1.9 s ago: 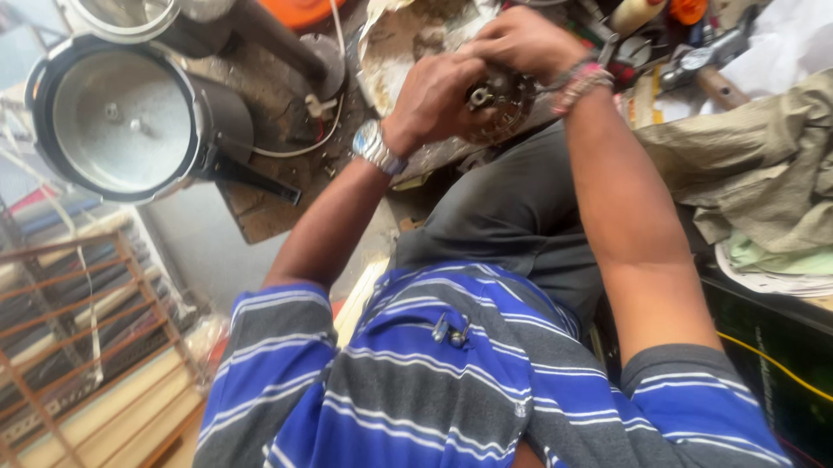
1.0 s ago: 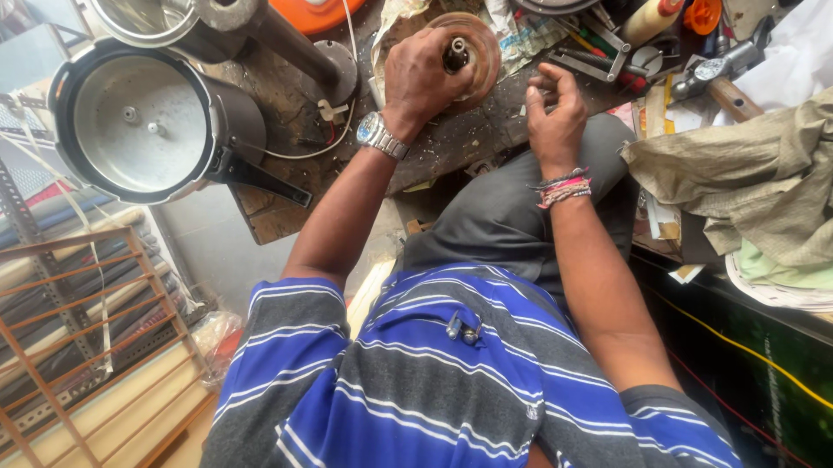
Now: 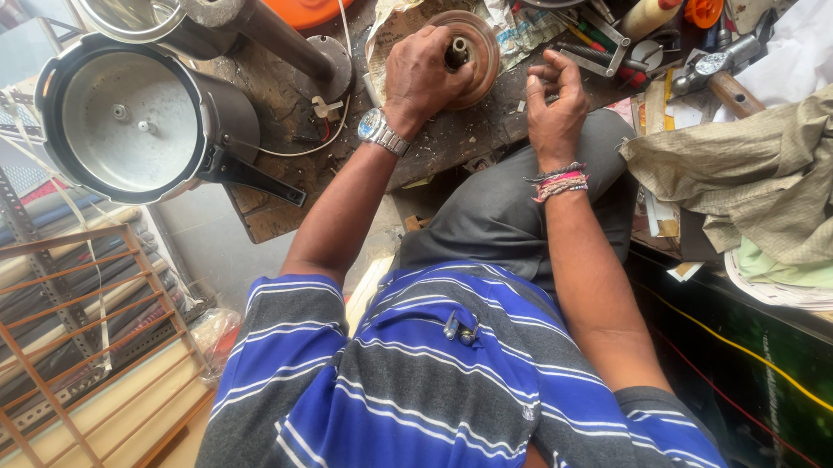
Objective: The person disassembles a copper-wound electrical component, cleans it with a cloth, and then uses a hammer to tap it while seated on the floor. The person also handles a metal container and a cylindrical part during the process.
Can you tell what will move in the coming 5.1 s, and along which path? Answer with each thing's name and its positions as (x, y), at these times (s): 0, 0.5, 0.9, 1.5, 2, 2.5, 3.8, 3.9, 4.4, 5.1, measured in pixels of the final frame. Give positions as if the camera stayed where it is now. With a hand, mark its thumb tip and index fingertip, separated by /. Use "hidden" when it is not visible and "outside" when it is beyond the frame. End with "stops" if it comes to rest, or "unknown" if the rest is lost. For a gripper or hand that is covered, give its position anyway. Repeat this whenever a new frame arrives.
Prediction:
copper-wound motor stator: (461, 57) (468, 56) (470, 53) (473, 52) (474, 50) (477, 51) (475, 49) (475, 49) (470, 46) (474, 42)
left hand: (471, 58)/(454, 49) (479, 59)/(460, 50) (481, 57)/(464, 42) (482, 55)/(465, 41) (485, 54)/(466, 41) (487, 56)/(469, 40) (483, 56)/(471, 34) (483, 55)/(472, 29) (480, 51)/(469, 20) (482, 45)/(466, 17)

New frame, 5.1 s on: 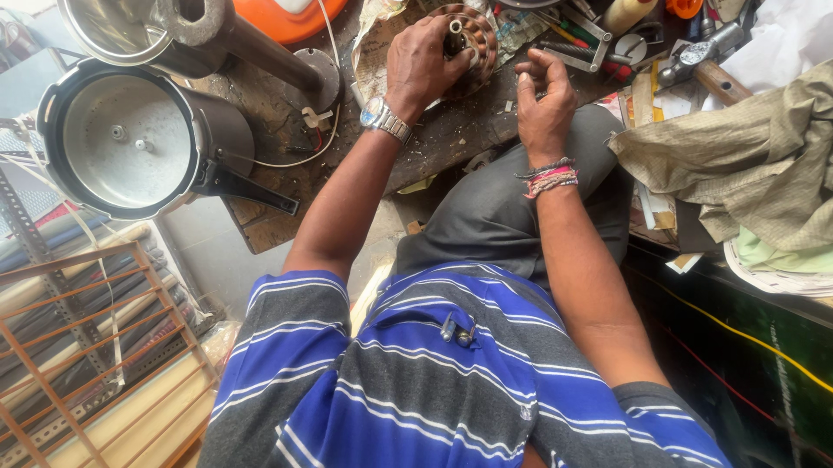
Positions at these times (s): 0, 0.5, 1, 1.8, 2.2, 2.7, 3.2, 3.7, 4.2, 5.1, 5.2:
beige cloth rag: (735, 160) (735, 160) (735, 160) (755, 146) (563, 162) (535, 140) (504, 157) (504, 166) (569, 155) (436, 132) (439, 140)
left hand: (469, 52)/(452, 26) (470, 50)/(446, 40) (456, 96)/(436, 62) (426, 82)/(506, 79) (508, 144)/(522, 155) (512, 176)/(532, 143) (479, 138)/(501, 154) (514, 191)/(523, 188) (476, 149)/(515, 144) (391, 112)/(420, 104) (404, 124)/(435, 116)
right hand: (524, 75)/(531, 53) (524, 76)/(531, 53) (536, 82)/(548, 56) (823, 165)/outside (493, 197)/(496, 162) (520, 187)/(547, 140) (485, 197)/(484, 170) (479, 209)/(489, 164) (526, 162)/(551, 130) (584, 147)/(596, 127) (598, 130)/(617, 104)

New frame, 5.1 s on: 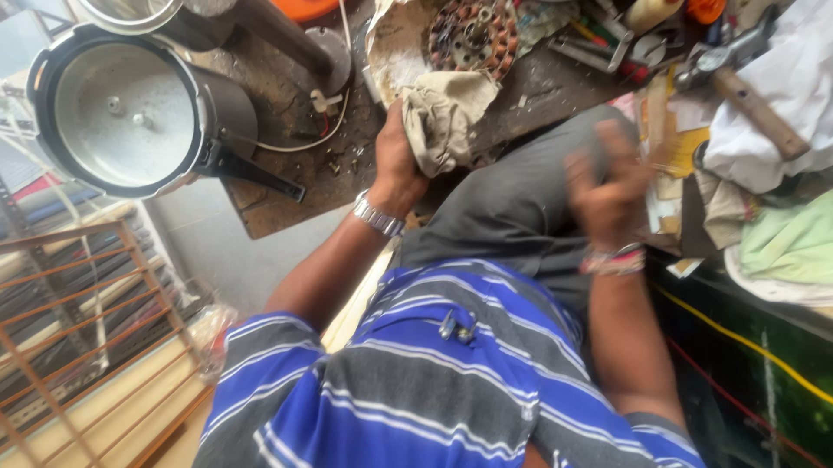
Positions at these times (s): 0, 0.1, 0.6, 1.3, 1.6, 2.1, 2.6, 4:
beige cloth rag: (442, 117) (444, 125) (474, 140) (459, 99) (504, 138) (531, 161) (634, 163) (770, 214)
left hand: (398, 92)/(428, 85) (411, 106)/(443, 99) (454, 114)/(472, 121) (424, 88)/(441, 66) (486, 120)/(501, 124) (519, 170)/(532, 153) (495, 133)/(533, 111) (468, 121)/(472, 103)
right hand: (593, 143)/(608, 124) (611, 127)/(633, 102) (490, 196)/(492, 187) (541, 154)/(570, 113) (473, 161)/(503, 109) (500, 169)/(522, 128) (602, 162)/(666, 133) (691, 201)/(709, 184)

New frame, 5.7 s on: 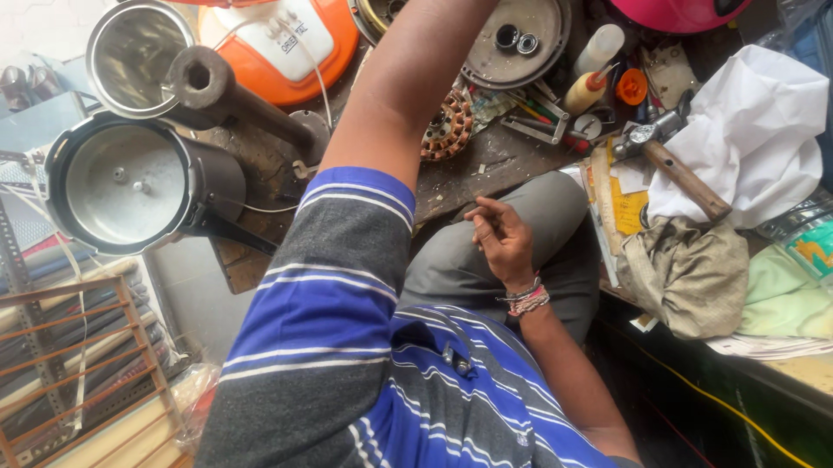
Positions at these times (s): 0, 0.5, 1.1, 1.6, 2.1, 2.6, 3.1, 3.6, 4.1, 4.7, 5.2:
steel mixer jar with black base: hidden hidden (506, 96) (445, 215) (442, 209) (441, 199) (436, 195) (441, 192) (425, 202) (434, 195) (438, 194)
worn yellowish jar coupler: hidden hidden (541, 104) (477, 213) (472, 210) (467, 203) (463, 208) (510, 171) hidden hidden hidden
right hand: (477, 220)/(479, 201) (480, 219)/(477, 208) (539, 227)/(621, 177) (443, 239)/(486, 179) (455, 250)/(478, 189) (452, 250)/(491, 205) (453, 239)/(488, 198) (497, 179)/(516, 159) (506, 59)/(500, 59) (640, 122)/(638, 110) (583, 135)/(595, 123)

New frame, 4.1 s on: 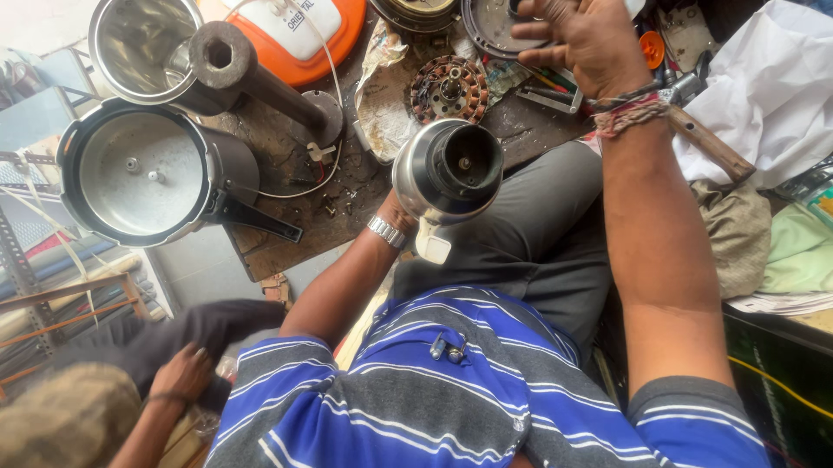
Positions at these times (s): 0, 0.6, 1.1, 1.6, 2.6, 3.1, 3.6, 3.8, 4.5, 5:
steel mixer jar with black base: (448, 170) (455, 164) (460, 163) (461, 157) (458, 152) (460, 156) (465, 149) (457, 151) (458, 140) (452, 143)
white plastic jar coupler: (610, 91) (610, 91) (610, 91) (637, 57) (489, 138) (488, 137) (487, 136) (480, 137) (503, 124) (499, 131)
left hand: (445, 154)/(460, 132) (449, 144)/(462, 130) (446, 144)/(458, 133) (450, 142)/(463, 119) (461, 143)/(474, 119) (463, 142)/(479, 118) (461, 141)/(478, 117) (461, 144)/(476, 120) (463, 155)/(474, 130) (459, 153)/(473, 133)
right hand: (532, 8)/(524, 9) (671, 73)/(668, 60) (607, 93)/(621, 80) (624, 70)/(630, 58) (497, 152)/(507, 137) (515, 149)/(487, 159) (554, 107)/(512, 77) (533, 114)/(514, 84) (529, 135)/(511, 127) (495, 147)/(501, 112)

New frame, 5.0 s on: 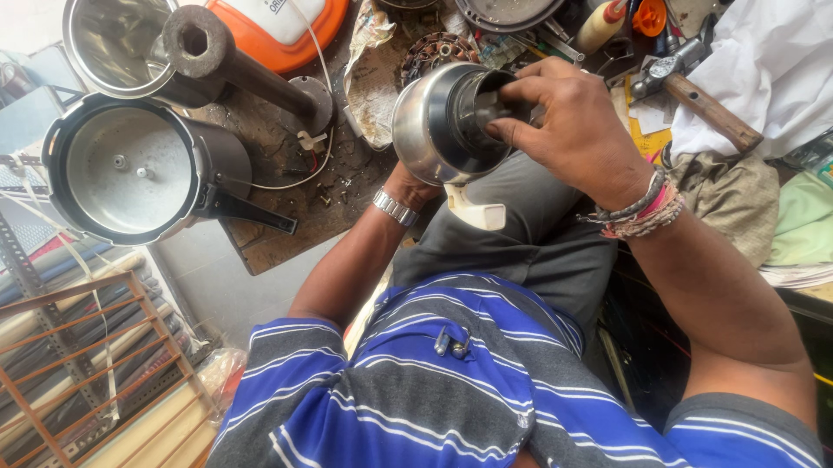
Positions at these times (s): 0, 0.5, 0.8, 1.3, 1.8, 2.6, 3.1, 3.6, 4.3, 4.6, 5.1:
steel mixer jar with black base: (450, 124) (456, 127) (454, 136) (448, 134) (451, 153) (473, 142) (464, 144) (458, 143) (456, 149) (463, 139) (459, 146)
white plastic jar coupler: (501, 109) (497, 116) (495, 120) hidden hidden (505, 131) hidden hidden hidden (495, 128) (488, 131)
left hand: (459, 134)/(472, 112) (465, 141)/(483, 114) (470, 155)/(483, 118) (461, 145)/(477, 104) (465, 160)/(485, 108) (477, 115)/(506, 90) (464, 143)/(482, 100) (457, 145)/(471, 107) (481, 162)/(490, 108) (486, 162)/(498, 117) (474, 140)/(489, 94)
right hand: (497, 127)/(502, 88) (505, 128)/(514, 80) (499, 141)/(509, 94) (495, 148)/(502, 107) (492, 179)/(478, 149) (479, 179)/(556, 68) (514, 150)/(540, 98) (515, 173)/(515, 127) (499, 165)/(494, 110) (491, 177)/(556, 74) (488, 174)/(519, 87)

